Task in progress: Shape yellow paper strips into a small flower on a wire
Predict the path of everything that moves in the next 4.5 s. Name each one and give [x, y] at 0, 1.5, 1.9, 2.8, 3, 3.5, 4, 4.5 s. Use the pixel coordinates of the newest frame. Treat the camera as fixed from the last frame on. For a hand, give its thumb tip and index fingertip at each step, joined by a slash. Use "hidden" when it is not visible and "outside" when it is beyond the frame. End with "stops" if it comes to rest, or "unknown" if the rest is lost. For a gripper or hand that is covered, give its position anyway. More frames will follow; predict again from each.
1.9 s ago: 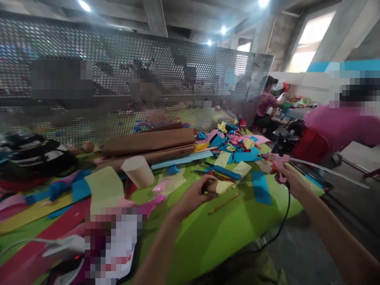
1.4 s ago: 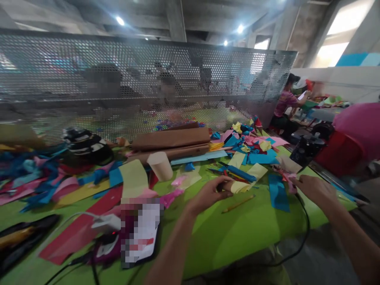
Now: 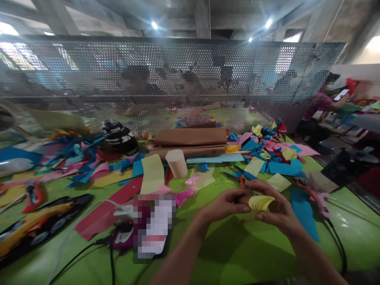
yellow paper flower with brown base: [258, 203] [260, 199] [260, 200] [249, 185] [249, 186] [246, 181] [254, 192] [259, 200]
left hand: [252, 213]/[256, 200] [255, 208]/[261, 198] [254, 209]/[260, 199] [244, 189]/[249, 192] [244, 189]/[249, 193] [247, 193]/[248, 185] [245, 194]/[246, 186] [249, 198]/[250, 189]
right hand: [255, 215]/[250, 187] [261, 198]/[258, 190] [261, 202]/[255, 191] [259, 184]/[256, 180] [254, 185]/[252, 184] [251, 182]/[250, 184] [256, 192]/[253, 183] [256, 199]/[251, 190]

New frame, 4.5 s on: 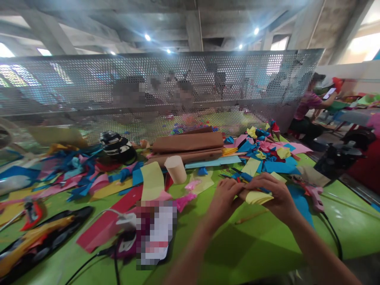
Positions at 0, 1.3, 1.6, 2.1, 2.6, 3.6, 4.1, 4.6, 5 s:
yellow paper flower with brown base: [255, 197] [254, 194] [250, 186] [244, 183] [242, 179] stops
left hand: [246, 197]/[246, 188] [249, 198]/[249, 190] [246, 193]/[248, 190] [239, 186]/[245, 186] [237, 183]/[242, 183] [235, 181]/[240, 183] [234, 182]/[237, 190] [234, 181]/[237, 189] [237, 183]/[240, 186]
right hand: [251, 196]/[247, 188] [253, 191]/[253, 189] [254, 188]/[251, 187] [249, 184]/[246, 183] [245, 184]/[244, 185] [247, 186]/[245, 184] [247, 186]/[246, 189] [247, 185]/[246, 183] [245, 182]/[245, 183]

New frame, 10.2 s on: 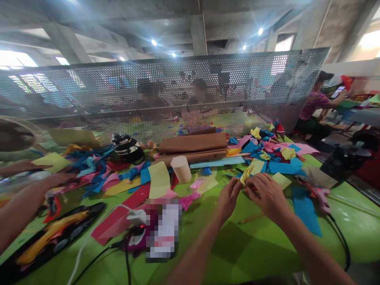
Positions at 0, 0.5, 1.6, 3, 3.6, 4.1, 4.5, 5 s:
left hand: [241, 183]/[245, 186] [240, 182]/[244, 185] [236, 180]/[241, 177] [240, 191]/[239, 185] [240, 188]/[239, 182] [241, 190]/[241, 186] stops
right hand: [248, 185]/[247, 188] [248, 184]/[248, 189] [245, 183]/[245, 183] [244, 178]/[243, 179] [246, 178]/[245, 179] [246, 180]/[246, 182] [245, 180]/[245, 180] [244, 181]/[244, 183]

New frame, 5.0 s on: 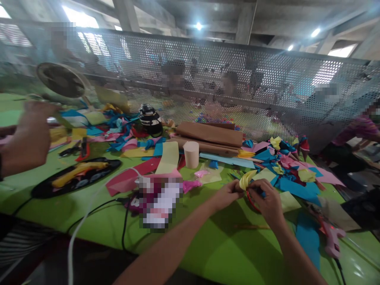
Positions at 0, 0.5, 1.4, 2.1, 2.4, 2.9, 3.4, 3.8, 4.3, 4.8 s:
yellow paper flower with brown base: [245, 181] [244, 181] [241, 188] [243, 190] [242, 188] [245, 178] [242, 172] [241, 170] [242, 174] [238, 171]
left hand: [244, 196]/[246, 189] [246, 198]/[247, 186] [246, 204]/[245, 195] [243, 207]/[244, 200] [244, 205]/[245, 197] [245, 192]/[246, 186] [245, 187]/[246, 183] [243, 185]/[243, 181] [246, 187]/[244, 184] [244, 185]/[241, 180]
right hand: [250, 188]/[250, 190] [250, 189]/[248, 189] [253, 195]/[252, 196] [249, 198]/[243, 197] [250, 196]/[246, 194] [254, 187]/[255, 185] [250, 185]/[250, 184] [250, 185]/[249, 184] [250, 186]/[248, 183] [254, 184]/[254, 185]

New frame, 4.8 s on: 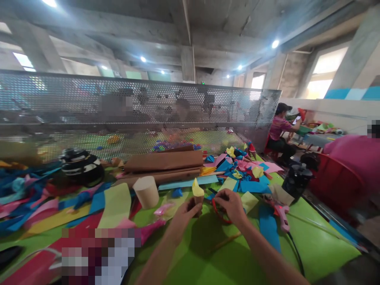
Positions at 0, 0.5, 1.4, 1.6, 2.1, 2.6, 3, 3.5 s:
yellow paper flower with brown base: [198, 192] [200, 203] [195, 214] [194, 213] [196, 212] hidden hidden hidden
left hand: [204, 204]/[203, 200] [205, 215]/[203, 214] [193, 231]/[194, 225] [194, 229]/[194, 222] [194, 230]/[194, 219] [201, 204]/[206, 205] [203, 200]/[203, 209] [193, 203]/[195, 210]
right hand: [215, 199]/[216, 199] [217, 194]/[218, 199] [217, 197]/[217, 195] [217, 196]/[218, 193] [217, 196]/[219, 194] [211, 206]/[213, 205] [210, 208]/[204, 204] [208, 210]/[202, 202]

